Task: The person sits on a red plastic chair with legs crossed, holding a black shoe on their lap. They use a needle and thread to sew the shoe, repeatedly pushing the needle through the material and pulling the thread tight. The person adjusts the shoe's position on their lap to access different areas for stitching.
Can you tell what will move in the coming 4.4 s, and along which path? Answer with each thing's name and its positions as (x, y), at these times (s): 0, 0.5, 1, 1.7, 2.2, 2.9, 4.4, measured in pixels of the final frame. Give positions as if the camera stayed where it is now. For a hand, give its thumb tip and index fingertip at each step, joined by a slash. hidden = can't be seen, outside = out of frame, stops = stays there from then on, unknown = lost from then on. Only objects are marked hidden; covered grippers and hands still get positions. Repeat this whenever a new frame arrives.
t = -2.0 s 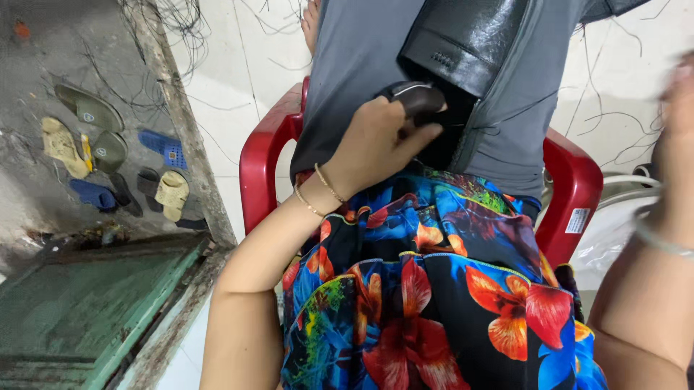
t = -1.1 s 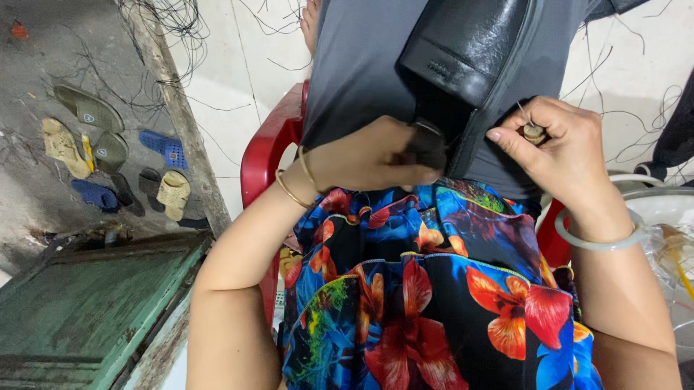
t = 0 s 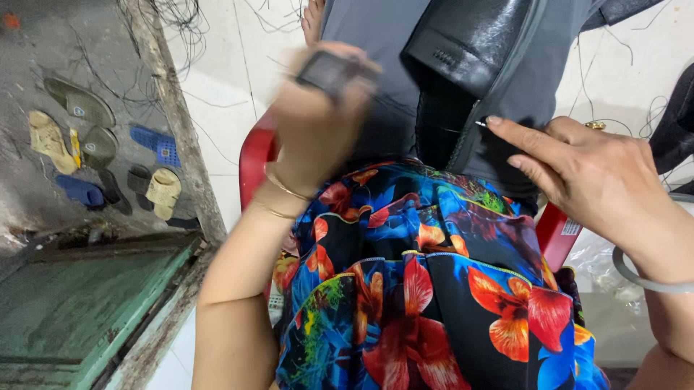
wooden-handled sewing awl: (526, 143) (523, 142) (515, 140) (525, 145) (531, 147) (539, 152) (519, 171)
left hand: (374, 80)/(359, 65) (464, 165)/(454, 102) (445, 140)/(445, 121) (447, 137)/(442, 104) (471, 157)/(447, 116) (469, 121)/(431, 133) (468, 140)/(467, 139)
right hand: (518, 160)/(500, 118) (515, 149)/(492, 116) (495, 150)/(506, 134) (508, 148)/(498, 104) (595, 168)/(567, 129) (526, 151)/(527, 96) (520, 137)/(493, 123)

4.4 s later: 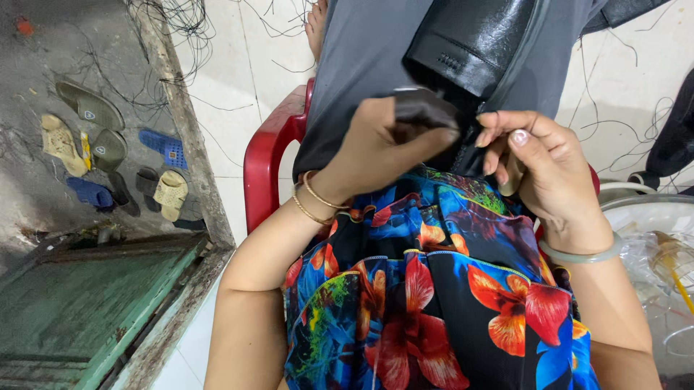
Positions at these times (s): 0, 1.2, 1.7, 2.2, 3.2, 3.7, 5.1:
wooden-handled sewing awl: (512, 168) (551, 134) (531, 140) (556, 133) (533, 140) (539, 132) (518, 131)
left hand: (458, 137)/(458, 136) (381, 84)/(365, 99) (426, 135)/(428, 154) (399, 132)/(386, 149) (448, 113)/(430, 148) (467, 131)/(455, 118) (445, 124)/(451, 105)
right hand: (512, 134)/(486, 121) (513, 127)/(520, 142) (490, 126)/(512, 151) (514, 127)/(524, 143) (521, 150)/(502, 114) (526, 145)/(499, 111) (497, 138)/(503, 114)

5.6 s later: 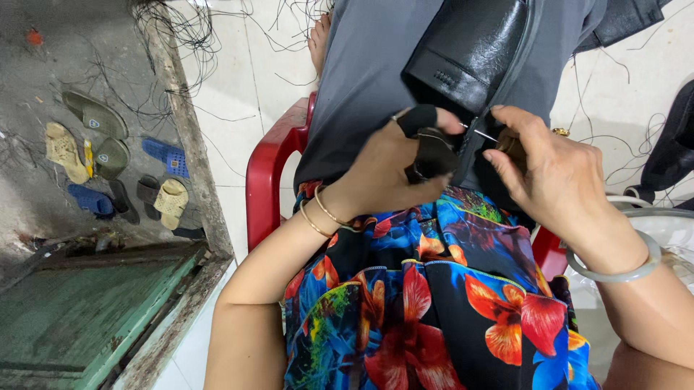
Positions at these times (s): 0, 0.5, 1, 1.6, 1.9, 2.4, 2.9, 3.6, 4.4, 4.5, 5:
black slide sandal: (464, 89) (466, 89) (465, 89) (466, 90) (468, 89) (467, 87) (434, 72) (431, 88) (424, 84) (424, 86) (431, 76)
wooden-handled sewing awl: (513, 146) (512, 146) (511, 145) (536, 166) (547, 176) (511, 172) (518, 208) (464, 157) (448, 151) (447, 152) (456, 157)
left hand: (445, 170)/(450, 161) (450, 130)/(448, 124) (455, 136)/(447, 133) (478, 174)/(433, 143) (475, 169)/(425, 154) (485, 171)/(439, 147) (419, 174)/(390, 160) (330, 117)/(299, 104) (396, 154)/(367, 150) (396, 154)/(369, 143) (397, 160)/(382, 127)
right hand: (494, 152)/(504, 109) (491, 149)/(503, 103) (488, 150)/(498, 104) (568, 162)/(533, 121) (542, 188)/(515, 163) (512, 140)/(510, 151) (511, 153)/(513, 143) (465, 122)/(460, 86) (436, 152)/(414, 128) (437, 152)/(414, 129) (448, 160)/(427, 133)

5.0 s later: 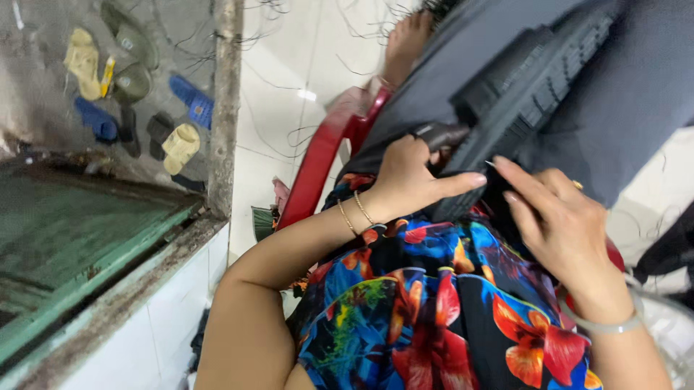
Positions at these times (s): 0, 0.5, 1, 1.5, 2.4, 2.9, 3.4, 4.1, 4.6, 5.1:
black slide sandal: (518, 108) (530, 113) (530, 113) (530, 113) (659, 59) (573, 98) (580, 109) (614, 104) (620, 96) (627, 94)
wooden-handled sewing awl: (526, 193) (623, 208) (643, 197) (626, 200) outside (648, 148) (685, 191) (661, 154) (681, 148) outside
long black thread: hidden hidden hidden outside (407, 19) (415, 55) (442, 25) (527, 13) (519, 13) (517, 14)
left hand: (475, 179)/(465, 143) (291, 36)/(285, 40) outside outside (536, 141)/(494, 81) (523, 198)/(468, 186) (533, 217)/(510, 153) (572, 201)/(678, 38) (583, 191)/(662, 44) (583, 188)/(661, 43)
right hand: (515, 192)/(506, 161) (656, 181)/(630, 178) (655, 167)/(623, 180) (648, 170)/(618, 183) outside (576, 125)/(642, 95) (649, 170)/(653, 177) (607, 150)/(623, 162) (623, 144)/(632, 149) (672, 193)/(675, 146)

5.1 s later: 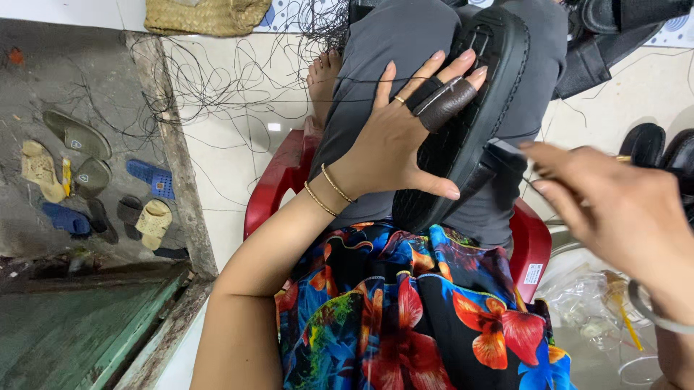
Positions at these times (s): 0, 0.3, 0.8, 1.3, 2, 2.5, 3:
black slide sandal: (468, 121) (468, 116) (471, 116) (465, 116) (455, 125) (453, 125) (484, 116)
wooden-handled sewing awl: (558, 168) (542, 177) (546, 173) (548, 158) (538, 161) (534, 160) (563, 163)
long black thread: (363, 80) (360, 79) (366, 78) (358, 79) (356, 93) (320, 106) hidden
left hand: (464, 204)/(478, 78) (467, 202)/(477, 74) (455, 218)/(482, 76) (456, 215)/(488, 73) (458, 220)/(459, 136) (412, 144)/(366, 160) (414, 264)/(435, 240)
right hand: (543, 183)/(530, 145) (534, 180)/(507, 146) (536, 179)/(505, 145) (523, 166)/(508, 144) (504, 168)/(512, 155) (512, 179)/(518, 110) (451, 242)/(444, 246)

